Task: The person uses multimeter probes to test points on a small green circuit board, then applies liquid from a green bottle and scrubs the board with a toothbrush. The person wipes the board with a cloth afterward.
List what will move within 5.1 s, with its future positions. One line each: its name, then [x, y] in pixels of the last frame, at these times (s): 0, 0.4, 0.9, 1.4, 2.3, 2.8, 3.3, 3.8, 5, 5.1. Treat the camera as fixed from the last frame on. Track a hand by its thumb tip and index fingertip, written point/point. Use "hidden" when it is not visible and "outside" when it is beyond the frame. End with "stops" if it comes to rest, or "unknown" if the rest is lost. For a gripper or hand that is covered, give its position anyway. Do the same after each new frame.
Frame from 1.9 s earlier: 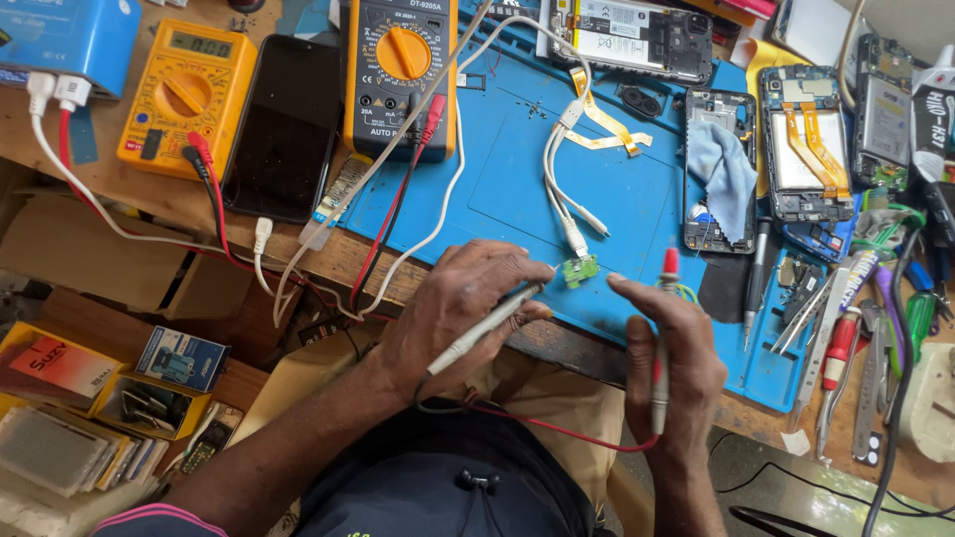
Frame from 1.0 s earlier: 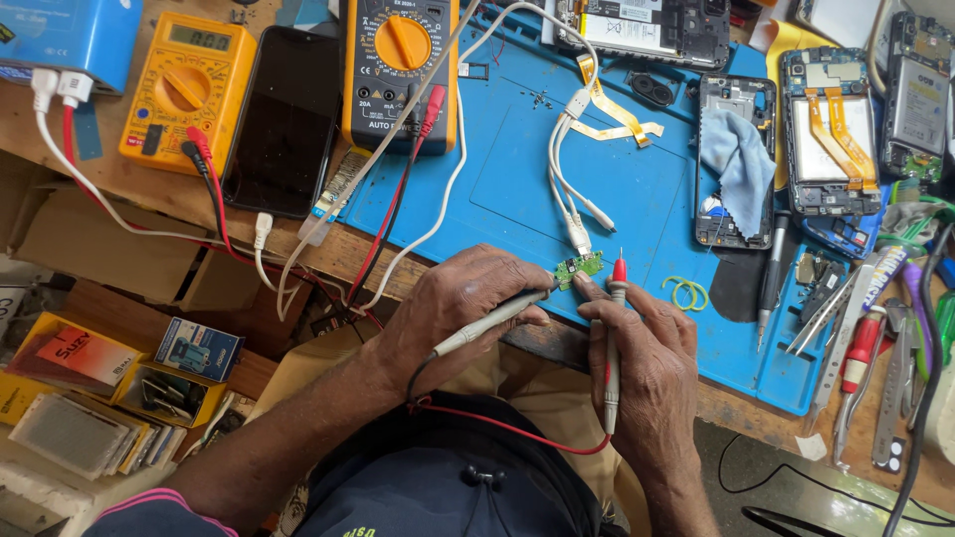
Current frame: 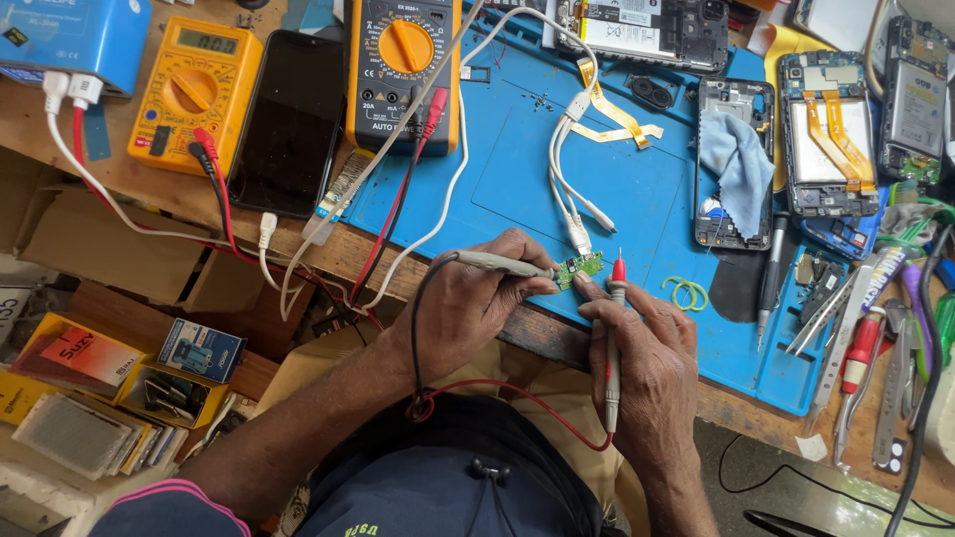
red-tipped multimeter probe: [613, 349] [614, 349] [613, 349] [710, 365] [660, 350] [657, 347] [649, 339] [646, 327] [650, 352] [650, 352]
gray multimeter probe with black lead: [504, 265] [511, 266] [513, 267] [517, 267] [521, 269] [523, 268] [530, 272] [533, 261] [511, 267] [511, 267]
left hand: [551, 288]/[541, 271] [553, 290]/[541, 272] [555, 293]/[544, 274] [558, 289]/[545, 273] [559, 289]/[547, 273] [562, 288]/[550, 271] [515, 250]/[548, 277] [562, 278]/[554, 262] [553, 290]/[546, 274] [552, 292]/[545, 276]
right hand: [598, 327]/[592, 308] [597, 331]/[592, 308] [599, 331]/[592, 308] [675, 316]/[669, 279] [609, 311]/[616, 295] [606, 308]/[615, 292] [620, 312]/[628, 297] [613, 290]/[621, 275] [602, 311]/[610, 295] [600, 308]/[608, 292]

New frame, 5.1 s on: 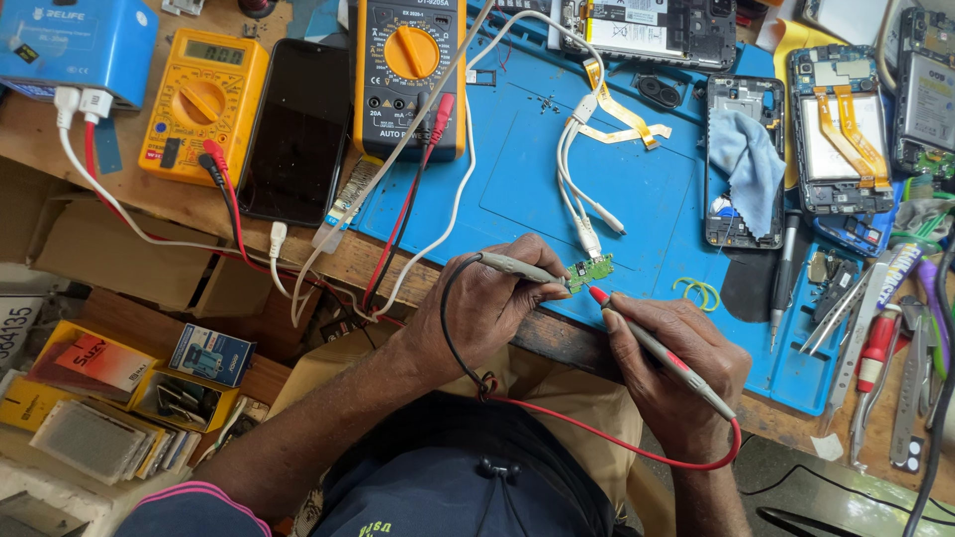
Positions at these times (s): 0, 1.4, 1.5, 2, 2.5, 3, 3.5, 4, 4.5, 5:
red-tipped multimeter probe: [661, 352] [659, 357] [659, 358] [659, 360] [660, 358] [665, 357] [665, 355] [635, 320] [614, 307] [667, 357]
right hand: [609, 308]/[617, 292] [606, 309]/[616, 293] [608, 312]/[618, 296] [607, 317]/[617, 301] [609, 316]/[618, 300] [614, 314]/[622, 301] [611, 312]/[619, 299] [612, 291]/[620, 280] [595, 282]/[607, 269] [613, 313]/[622, 297]

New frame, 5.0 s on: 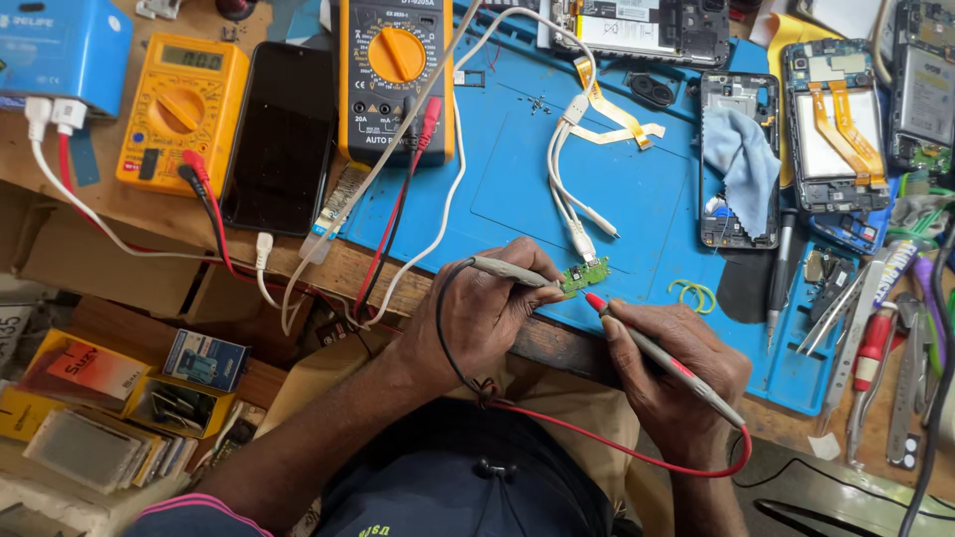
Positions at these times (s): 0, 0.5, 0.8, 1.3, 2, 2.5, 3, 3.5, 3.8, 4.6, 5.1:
red-tipped multimeter probe: [664, 358] [665, 358] [664, 356] [662, 354] [616, 290] [612, 288] [613, 288] [734, 266] [703, 263] [693, 262] [680, 250]
gray multimeter probe with black lead: [513, 273] [519, 272] [511, 272] [519, 273] [531, 261] [532, 263] [531, 257] [521, 267] [523, 268] [529, 269] [538, 260]
left hand: [558, 291]/[545, 278] [562, 293]/[549, 278] [557, 292]/[549, 279] [559, 295]/[549, 279] [568, 279]/[549, 268] [568, 279]/[549, 271] [568, 278]/[549, 268] [559, 290]/[544, 278] [571, 290]/[552, 274] [571, 290]/[549, 278] [578, 279]/[559, 264]
right hand: [609, 314]/[618, 298] [612, 317]/[620, 302] [612, 316]/[619, 301] [609, 310]/[616, 294] [604, 269]/[612, 262] [598, 267]/[605, 262] [600, 263]/[608, 260] [659, 266]/[650, 260] [635, 264]/[625, 265] [626, 267]/[618, 270] [624, 253]/[620, 250]

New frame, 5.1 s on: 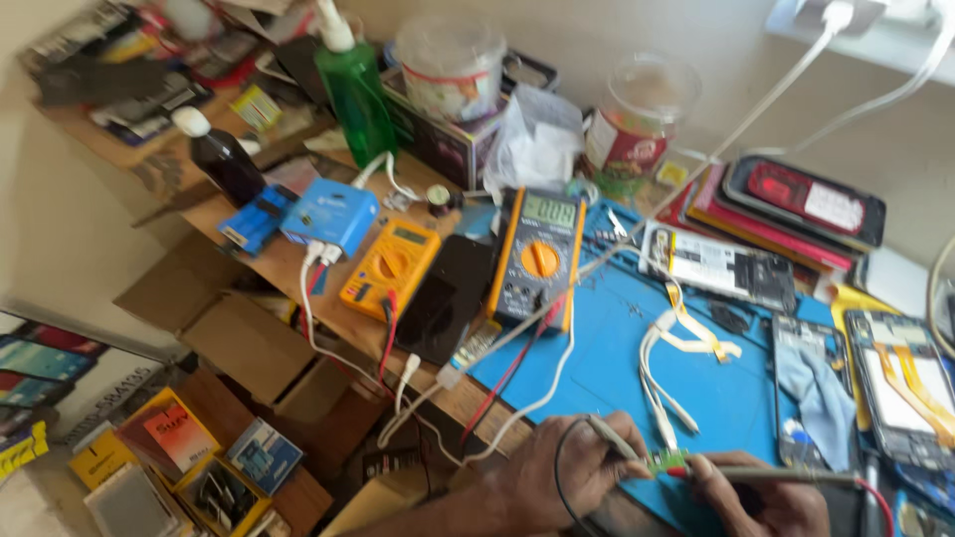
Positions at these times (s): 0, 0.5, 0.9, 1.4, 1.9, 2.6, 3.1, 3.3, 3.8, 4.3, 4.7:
red-tipped multimeter probe: [761, 474] [754, 468] [751, 466] [748, 463] [749, 464] [803, 480] outside outside outside outside outside
gray multimeter probe with black lead: [613, 440] [611, 434] [608, 433] [609, 431] [610, 434] [600, 435] [575, 428] [568, 424] [606, 458] [616, 458] [608, 462]
small green circuit board: [666, 461] [666, 461] [666, 461] [666, 461] [666, 461] [666, 461] [669, 459] [683, 461] [679, 470] [678, 467] [665, 481]
left hand: [652, 469]/[633, 449] [650, 465]/[629, 449] [647, 467]/[628, 450] [647, 460]/[619, 446] [647, 464]/[625, 450] [642, 463]/[640, 460] [636, 452]/[628, 431] [627, 452]/[619, 431] [651, 479]/[644, 459] [657, 480]/[646, 457] [644, 478]/[640, 463]
right hand: [698, 461]/[694, 457] [695, 456]/[689, 457] [693, 454]/[688, 459] [690, 448]/[691, 454] [691, 452]/[688, 456] [736, 465]/[725, 479] [669, 490]/[691, 462] [705, 457]/[725, 440] [704, 496]/[723, 460] [685, 513]/[706, 458] [678, 532]/[687, 477]

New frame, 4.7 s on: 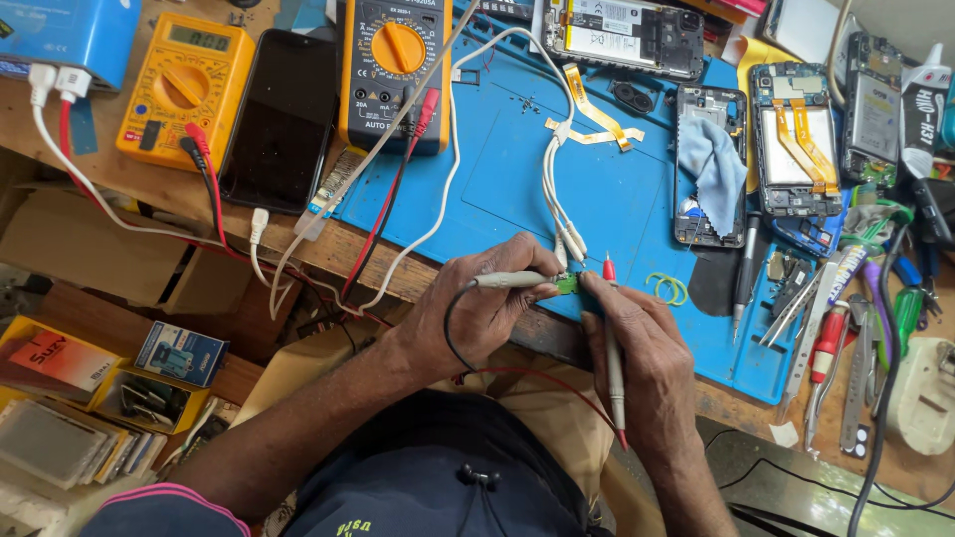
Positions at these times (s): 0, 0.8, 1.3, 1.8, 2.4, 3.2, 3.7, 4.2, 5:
red-tipped multimeter probe: [612, 349] [632, 352] [630, 352] [624, 354] [591, 299] [623, 352] [622, 352] [617, 340] [594, 298]
gray multimeter probe with black lead: [516, 279] [520, 284] [512, 291] [507, 297] [517, 292] [501, 309] [501, 319] [514, 311] [519, 309]
left hand: [552, 285]/[546, 273] [547, 289]/[547, 274] [547, 291]/[549, 276] [532, 296]/[545, 282] [539, 286]/[548, 280] [527, 299]/[545, 284] [530, 308]/[543, 289] [539, 302]/[555, 280] [550, 298]/[551, 275]
right hand: [585, 323]/[591, 275] [592, 312]/[596, 294] [589, 314]/[593, 292] [585, 314]/[589, 294] [580, 289]/[587, 276] [591, 320]/[595, 303] [584, 313]/[587, 293] [584, 309]/[589, 288] [581, 282]/[586, 273]

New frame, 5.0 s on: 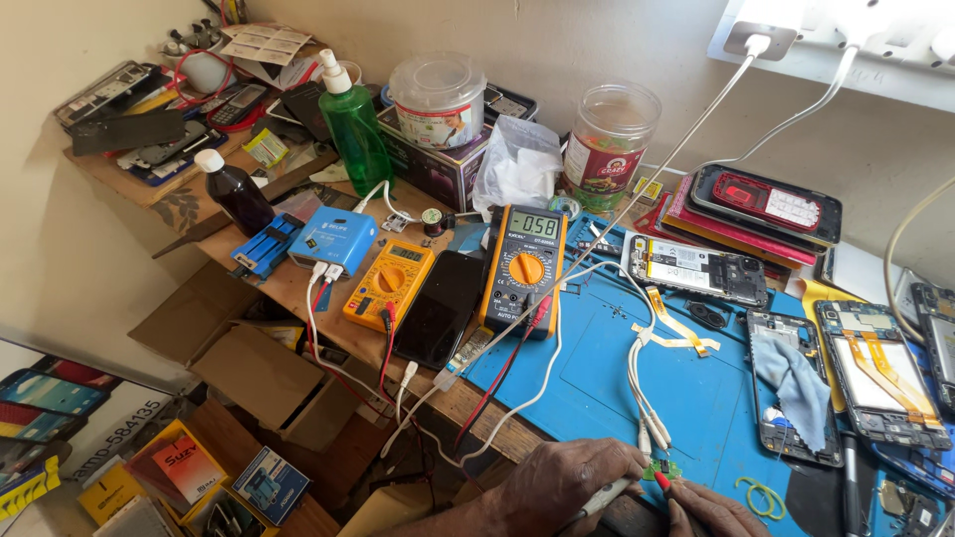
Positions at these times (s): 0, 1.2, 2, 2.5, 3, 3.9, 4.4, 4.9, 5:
red-tipped multimeter probe: [692, 516] outside outside outside [684, 521] outside stops
gray multimeter probe with black lead: [604, 498] [572, 535] [576, 535] [582, 529] [591, 516] [586, 519] [574, 522] stops
left hand: [638, 492]/[639, 466] [607, 514]/[621, 488] [616, 514]/[624, 487] [596, 531]/[619, 497] [628, 492]/[623, 477] [620, 498]/[627, 477] [620, 506]/[626, 484] stops
right hand: [676, 493]/[681, 482] [665, 514]/[670, 490] [664, 522]/[668, 496] [670, 533]/[676, 504] [669, 499]/[674, 486] [677, 536]/[681, 504] [667, 520]/[672, 494] stops

